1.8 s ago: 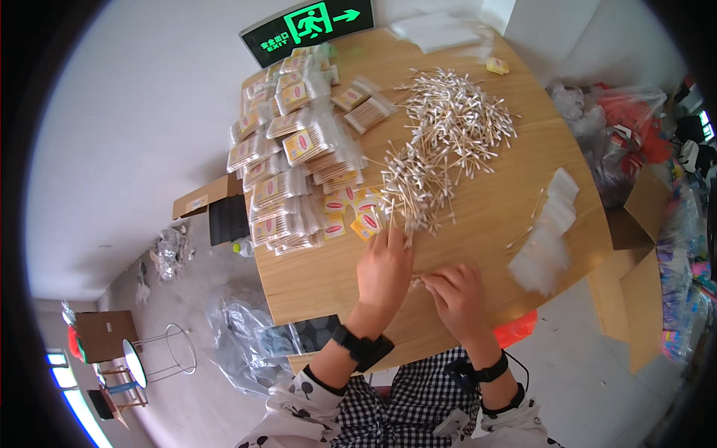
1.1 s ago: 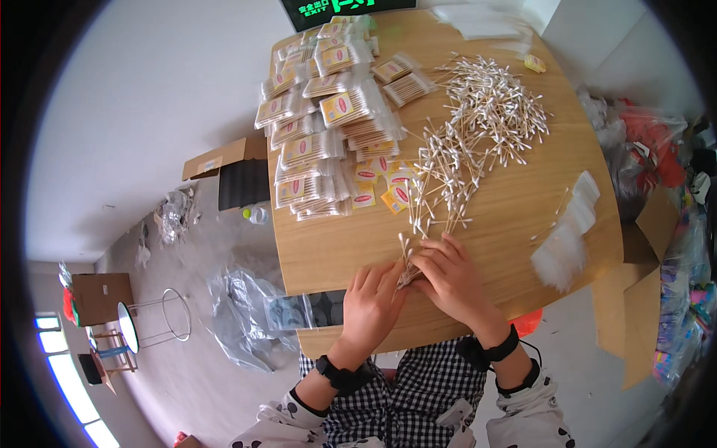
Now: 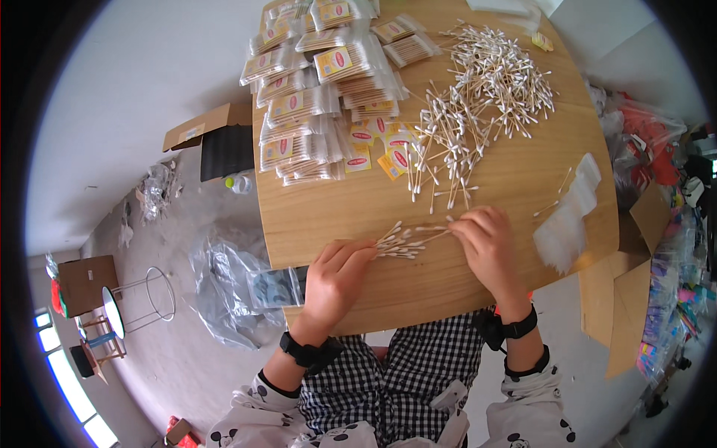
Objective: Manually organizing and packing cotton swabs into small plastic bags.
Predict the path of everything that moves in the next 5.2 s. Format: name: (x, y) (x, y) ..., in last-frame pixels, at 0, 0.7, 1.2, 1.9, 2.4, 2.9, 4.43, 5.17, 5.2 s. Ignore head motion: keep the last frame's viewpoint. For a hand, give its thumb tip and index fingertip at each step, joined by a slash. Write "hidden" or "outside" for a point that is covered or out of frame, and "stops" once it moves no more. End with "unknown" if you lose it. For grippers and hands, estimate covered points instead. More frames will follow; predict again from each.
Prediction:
bunch of cotton swabs: (394, 243) (413, 250) (403, 240) (403, 265) (400, 275) stops
left hand: (365, 262)/(370, 252) (411, 292)/(400, 246) (440, 277)/(402, 220) (430, 314)/(392, 261) (434, 336)/(407, 279) (444, 314)/(411, 258) (434, 315)/(406, 265) (397, 298)/(363, 252) (381, 298)/(347, 255)
right hand: (456, 233)/(455, 226) (448, 248)/(442, 236) (461, 267)/(460, 252) (455, 237)/(451, 230) (452, 255)/(449, 249) (447, 260)/(439, 251) (437, 260)/(431, 253) (438, 291)/(456, 262) (430, 297)/(451, 264)

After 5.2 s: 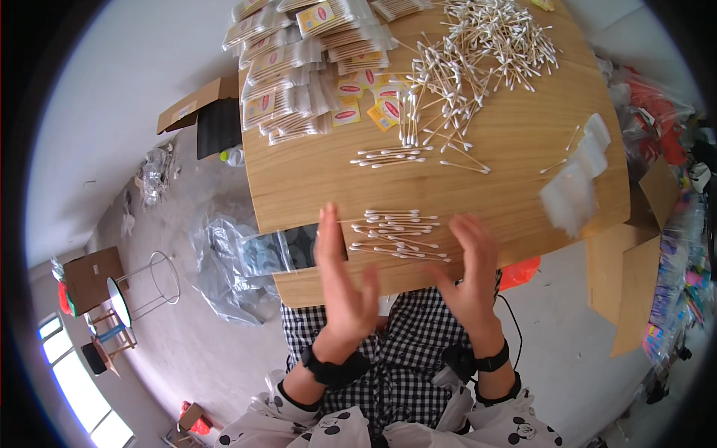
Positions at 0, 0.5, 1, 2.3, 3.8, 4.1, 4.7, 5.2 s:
bunch of cotton swabs: (399, 233) (398, 230) (403, 229) (399, 227) (401, 205) (402, 221) stops
left hand: (377, 261)/(337, 213) (367, 254)/(365, 239) (372, 262)/(370, 257) (434, 278)/(397, 212) (435, 249)/(390, 179) (428, 261)/(380, 195) (339, 235)/(332, 230) (383, 210)/(384, 191)
right hand: (431, 260)/(452, 223) (420, 248)/(440, 205) (437, 256)/(452, 228) (480, 232)/(482, 231) (500, 256)/(500, 244) (459, 225)/(464, 199) (428, 222)/(435, 187) (461, 226)/(468, 195)

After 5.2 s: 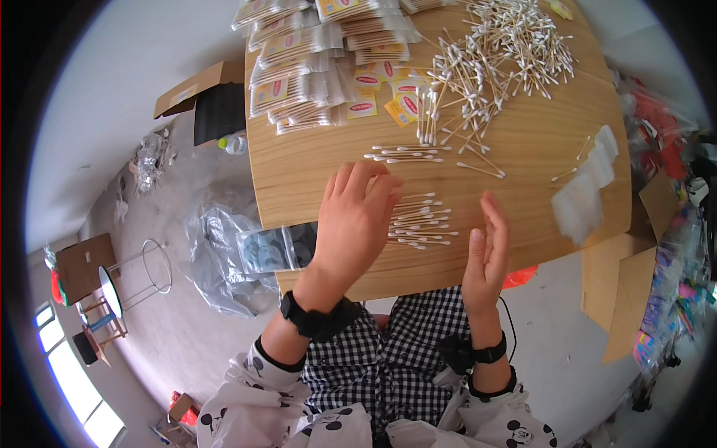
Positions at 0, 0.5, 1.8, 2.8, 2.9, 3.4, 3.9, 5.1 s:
bunch of cotton swabs: (417, 221) (421, 218) (407, 220) (406, 231) stops
left hand: (394, 208)/(397, 189) (444, 258)/(399, 179) (452, 278)/(424, 219) (448, 285)/(409, 213) (427, 281)/(380, 209) (440, 280)/(410, 202) (440, 276)/(410, 203) unknown
right hand: (473, 230)/(483, 198) (477, 227)/(481, 186) (433, 209)/(432, 198) (542, 278)/(539, 264) (553, 289)/(550, 274) (446, 250)/(439, 255) (447, 249)/(438, 250) (454, 234)/(438, 227)

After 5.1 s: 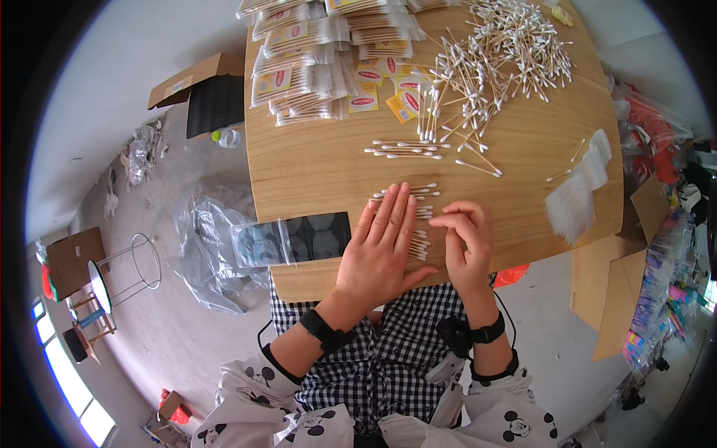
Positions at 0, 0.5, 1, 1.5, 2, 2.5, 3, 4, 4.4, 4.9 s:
bunch of cotton swabs: (403, 232) (403, 233) (406, 234) (405, 235) (399, 236) (398, 236) (395, 243) (380, 247) (383, 245) (393, 240)
right hand: (449, 230)/(434, 223) (449, 228)/(434, 217) (446, 223)/(432, 210) (443, 221)/(430, 212) (423, 228)/(420, 214) (416, 226)/(408, 215) (424, 230)/(421, 214) (426, 235)/(431, 198) (407, 239)/(404, 229) (401, 258)/(402, 258)

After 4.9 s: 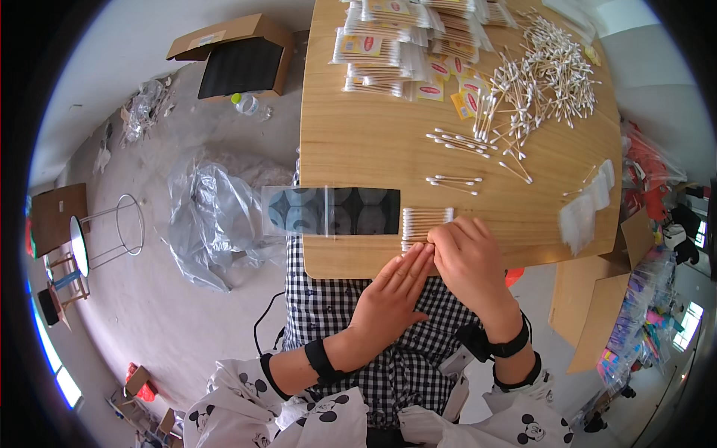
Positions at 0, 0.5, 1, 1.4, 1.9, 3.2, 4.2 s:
bunch of cotton swabs: (427, 227) (421, 225) (431, 227) (427, 233) (436, 237) (388, 215) (360, 213)
small clear plastic bag: (297, 211) (297, 211) (297, 211) (297, 211) (297, 211) (297, 211) (315, 211)
single cotton swab: (428, 243) (491, 259) hidden hidden hidden hidden hidden
left hand: (422, 318)/(427, 257) (430, 307)/(430, 242) (413, 226)/(439, 199) unknown
right hand: (437, 245)/(441, 245) (504, 270)/(507, 262) (526, 285)/(537, 267) (481, 226)/(473, 194) (483, 239)/(469, 203) (399, 185)/(407, 141) (363, 178)/(361, 135)

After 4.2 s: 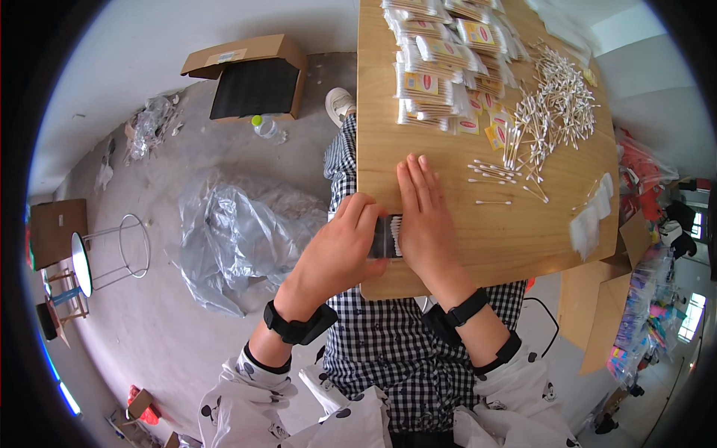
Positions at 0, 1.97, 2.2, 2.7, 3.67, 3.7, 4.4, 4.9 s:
bunch of cotton swabs: (406, 235) (381, 237) (380, 237) stops
yellow paper label: hidden (502, 138) (502, 138) (514, 143) (400, 234) (397, 233) (382, 235) (375, 237)
left hand: (380, 260)/(385, 213) (362, 243)/(347, 207) (364, 241)/(346, 206) (364, 237)/(340, 200) (370, 230)/(344, 221) (370, 230)/(344, 221) (358, 223)/(341, 221) (352, 221)/(342, 223)
right hand: (406, 203)/(406, 163) (502, 144)/(501, 126) (500, 138)/(502, 125) (517, 130)/(512, 129) (410, 225)/(413, 207) (408, 225)/(410, 208) (412, 249)/(418, 229) (407, 254)/(412, 232)

